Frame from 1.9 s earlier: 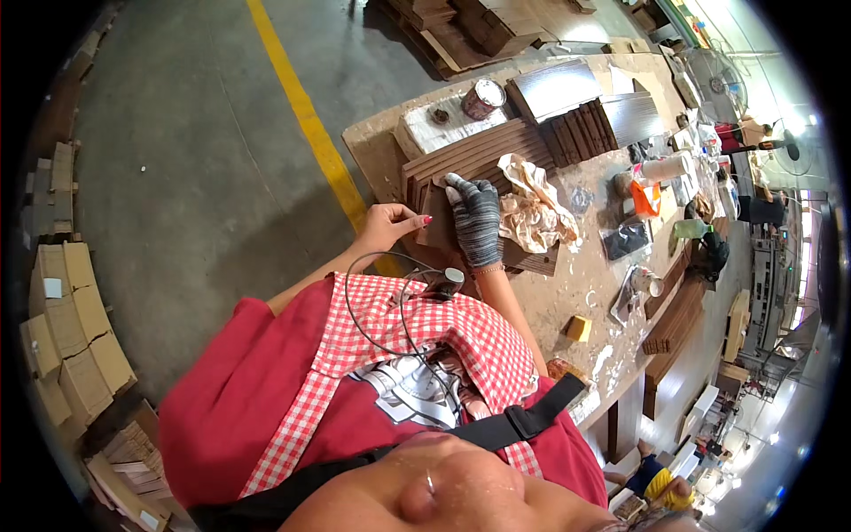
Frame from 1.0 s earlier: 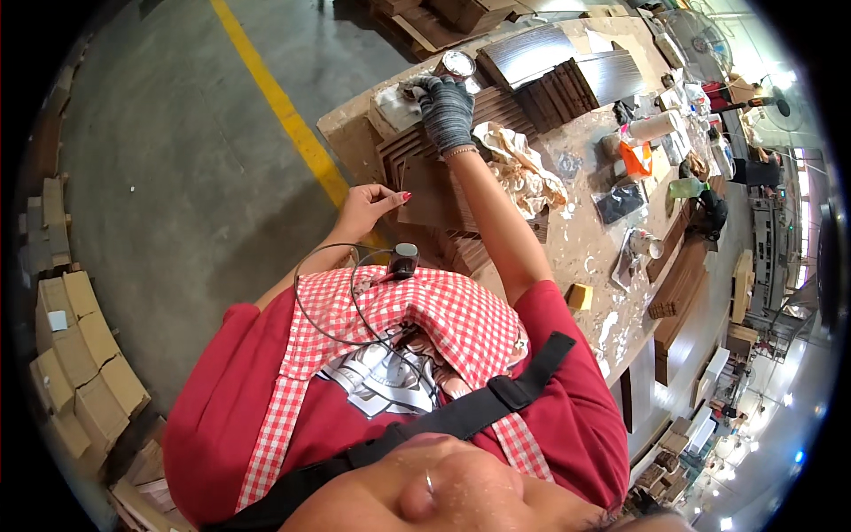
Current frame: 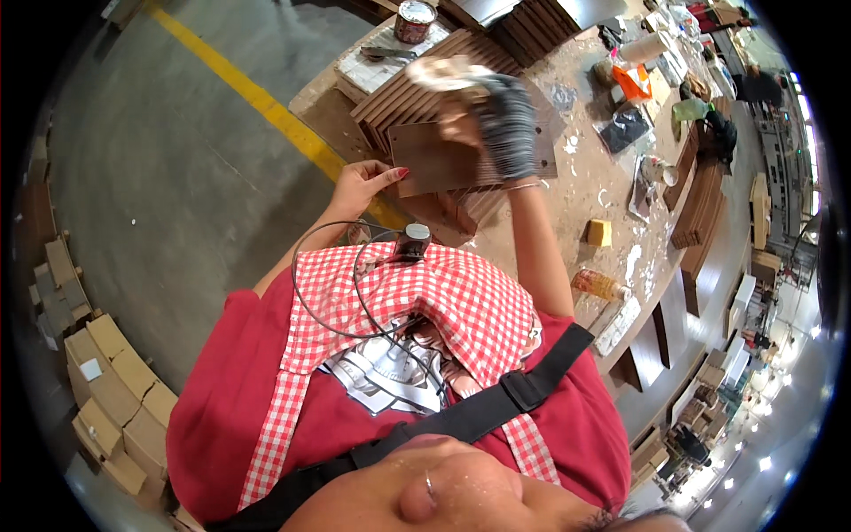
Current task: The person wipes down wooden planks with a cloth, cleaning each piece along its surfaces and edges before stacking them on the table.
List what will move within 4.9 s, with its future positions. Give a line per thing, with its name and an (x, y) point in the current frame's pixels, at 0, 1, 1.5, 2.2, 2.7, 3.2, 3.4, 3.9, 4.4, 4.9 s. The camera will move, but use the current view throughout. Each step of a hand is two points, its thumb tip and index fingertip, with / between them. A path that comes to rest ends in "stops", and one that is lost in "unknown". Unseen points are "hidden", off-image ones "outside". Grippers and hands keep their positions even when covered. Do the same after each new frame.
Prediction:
brown wooden plank with corner holes: (465, 154) (487, 142) (484, 139) (501, 140) (494, 144) (496, 147) (490, 146) (501, 143) stops
stained cream cloth: (456, 93) (435, 154) (548, 107) (477, 143) (585, 167) (507, 140) (525, 133) (489, 130) (481, 129) (490, 151)
left hand: (399, 174)/(397, 181) (399, 175)/(398, 147) (424, 165)/(420, 167) (421, 171)/(419, 170) (421, 163)/(420, 168) (424, 153)/(420, 163) (423, 153)/(418, 165) (419, 152)/(417, 162) stops
right hand: (469, 96)/(475, 81) (422, 150)/(418, 127) (545, 104)/(553, 94) (478, 160)/(471, 140) (583, 189)/(588, 171) (502, 158)/(496, 137) (522, 149)/(519, 128) (477, 145)/(480, 125) (470, 143)/(464, 123) (477, 165)/(469, 146)

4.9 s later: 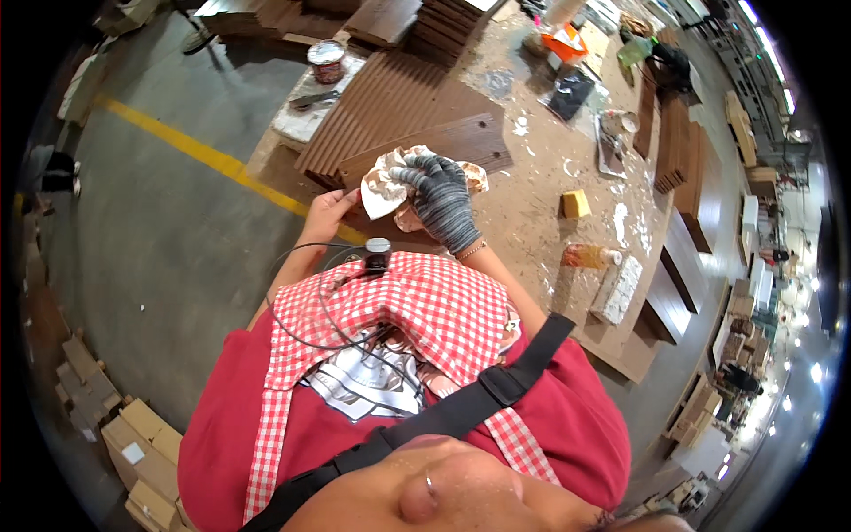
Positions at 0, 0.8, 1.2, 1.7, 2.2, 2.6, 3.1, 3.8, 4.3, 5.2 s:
brown wooden plank with corner holes: (431, 158) (416, 165) (416, 162) (423, 161) (431, 159) (435, 158) (426, 159) (414, 154) (414, 149) (420, 189)
stained cream cloth: (399, 184) (501, 232) stops
yellow sponge block: (574, 203) (570, 203) (591, 158) (417, 113) (374, 132) (386, 135) (518, 118) (535, 199) (537, 198) (542, 197)
left hand: (356, 193)/(361, 201) (354, 172)/(356, 175) (361, 169)/(361, 161) (368, 162)/(366, 143) (372, 167)/(370, 150) (368, 169)/(367, 151) (367, 165)/(366, 146) (337, 159)/(347, 153) (331, 158)/(340, 150) (317, 191)/(317, 152)
right hand: (417, 187)/(403, 173) (566, 206)/(588, 202) (585, 157)/(600, 154) (412, 123)/(430, 94) (378, 144)/(380, 111) (387, 149)/(390, 115) (514, 123)/(525, 115) (541, 181)/(568, 179) (533, 162)/(531, 154) (531, 183)/(510, 168)

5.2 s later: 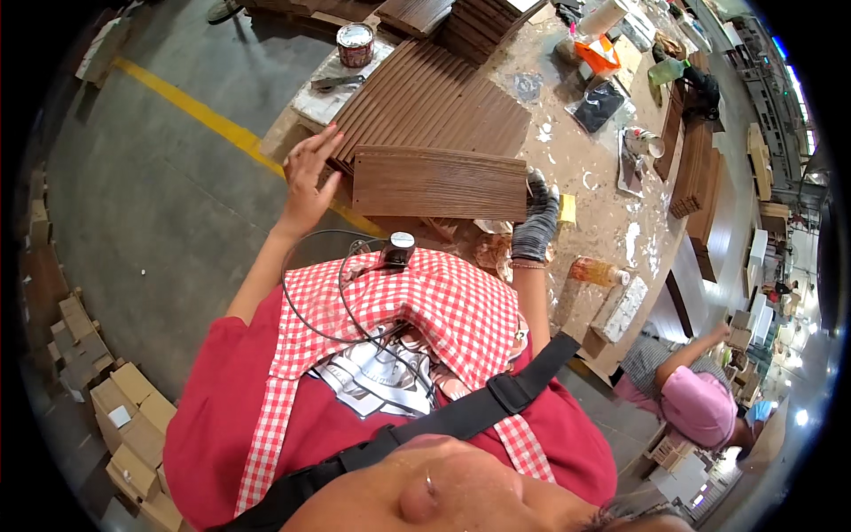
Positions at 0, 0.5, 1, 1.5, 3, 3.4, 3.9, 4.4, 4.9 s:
brown wooden plank with corner holes: (441, 184) (440, 183) (467, 186) (459, 183) (447, 191) (439, 191) (440, 189) (442, 189) (434, 183)
stained cream cloth: (495, 245) (495, 245) (495, 245) (504, 238) (408, 159) (423, 154) (525, 144) (413, 179) (475, 166)
left hand: (337, 176)/(342, 137) (371, 147)/(373, 111) (406, 219)/(433, 147) (401, 217)/(424, 145) (380, 190)/(379, 187) (381, 186)/(379, 182) (350, 163)/(371, 187) (372, 171)/(366, 190) (380, 172)/(376, 186)
right hand: (555, 192)/(535, 174) (567, 202)/(547, 183) (571, 216)/(555, 197) (490, 232)/(513, 207) (418, 177)/(406, 155) (429, 163)/(425, 151) (539, 150)/(541, 138) (419, 187)/(423, 166) (482, 167)/(491, 160)

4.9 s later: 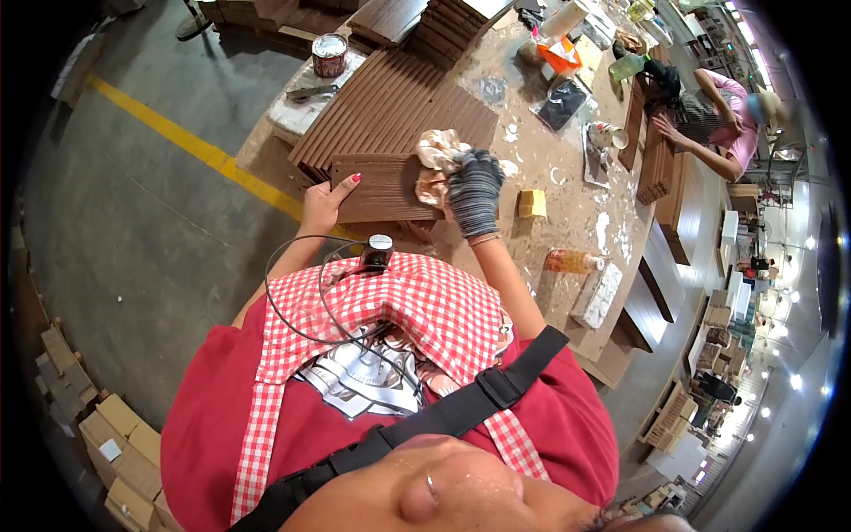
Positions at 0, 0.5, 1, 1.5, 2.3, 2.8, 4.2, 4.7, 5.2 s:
brown wooden plank with corner holes: (406, 188) (412, 181) (417, 185) (424, 185) (412, 159) (402, 166) outside outside outside
stained cream cloth: (445, 168) (429, 158) (518, 150) (513, 154) (360, 193) (494, 206) (509, 208) (517, 215) (514, 218)
left hand: (353, 180)/(349, 194) (355, 174)/(357, 184) (353, 178)/(356, 184) (360, 175)/(353, 184) (323, 166)/(336, 188) (297, 161)/(321, 184) (273, 34)/(277, 33) outside/(350, 2) (357, 8)/(349, 16)
right hand: (452, 169)/(460, 162) (436, 155)/(445, 149) (532, 149)/(538, 149) (523, 151)/(531, 151) (361, 225)/(343, 208) (513, 210)/(503, 195) (524, 215)/(532, 202) (530, 226)/(536, 213) (528, 227)/(535, 214)

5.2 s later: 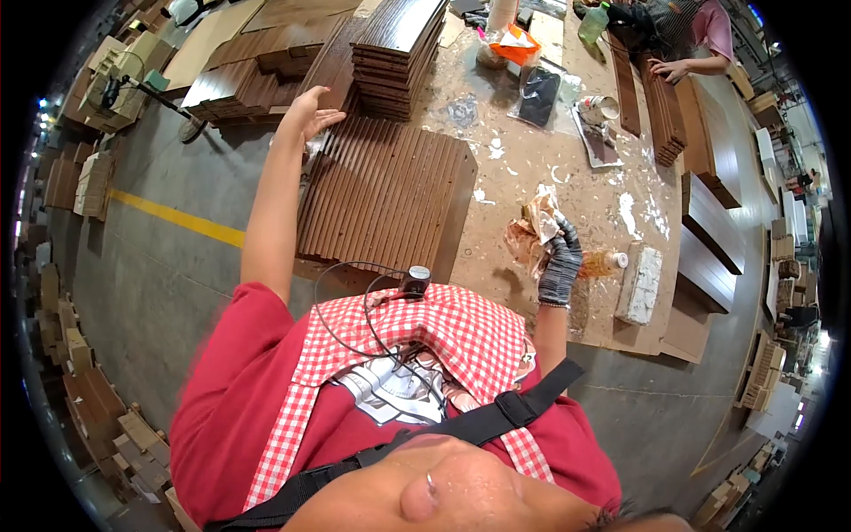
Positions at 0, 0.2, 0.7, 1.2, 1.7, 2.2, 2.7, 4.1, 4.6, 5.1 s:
brown wooden plank with corner holes: (334, 61) (332, 63) (332, 61) (345, 90) stops
stained cream cloth: (533, 230) (529, 226) (530, 229) (513, 209) (412, 192) (449, 142) (430, 215) (342, 224) (574, 219) (563, 227)
brown wooden plank with corner holes: (459, 210) (459, 210) (459, 210) (459, 210) (459, 210) (459, 210) (459, 210) (459, 210) (459, 210) (416, 200)
left hand: (326, 88)/(324, 95) (314, 86)/(306, 94) (310, 73)/(320, 85) (307, 102)/(312, 107) (270, 220)/(280, 204) (271, 251)/(277, 238) (261, 265)/(263, 253) (320, 254)/(319, 244) (388, 232)/(386, 210) (406, 238)/(390, 211)
right hand: (553, 233)/(556, 218) (548, 232)/(549, 218) (550, 235)/(551, 222) (531, 211)/(531, 194) (425, 209)/(425, 186) (446, 150)/(444, 134) (430, 231)/(425, 202) (347, 227)/(334, 207) (585, 215)/(588, 195) (567, 231)/(579, 209)

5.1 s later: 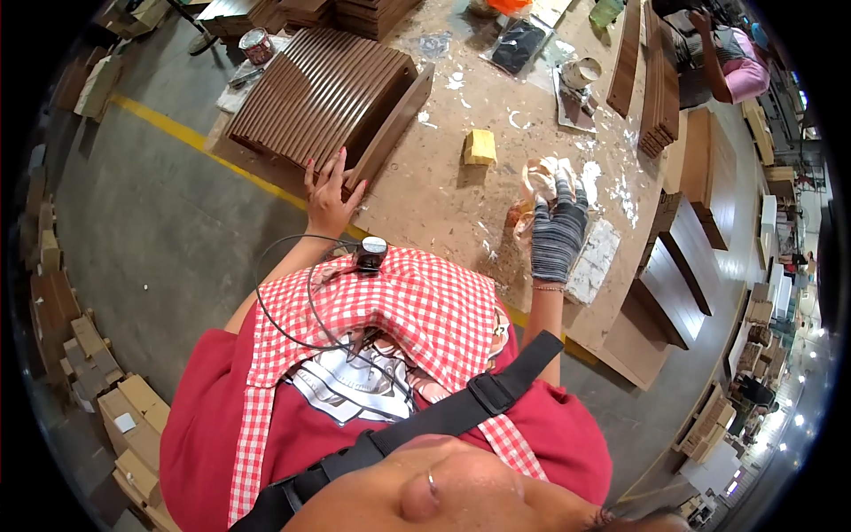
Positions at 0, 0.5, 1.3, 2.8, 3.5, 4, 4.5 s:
stained cream cloth: (541, 193) (543, 193) (567, 191) (453, 66) (465, 45) (506, 4) (358, 99)
brown wooden plank with corner holes: (391, 130) (381, 113) (296, 72) (450, 101) (451, 116) (441, 91) (466, 84)
left hand: (363, 185)/(349, 153) (361, 156)/(353, 140) (256, 111)/(257, 110) (410, 130)/(403, 125) (378, 155)/(373, 132) (360, 148)/(349, 143) (349, 158)/(342, 151)
right hand: (545, 197)/(561, 176) (555, 190)/(570, 176) (572, 184)/(587, 181) (455, 63)/(456, 54) (477, 42)/(480, 30) (525, 1)/outside (375, 99)/(370, 77)

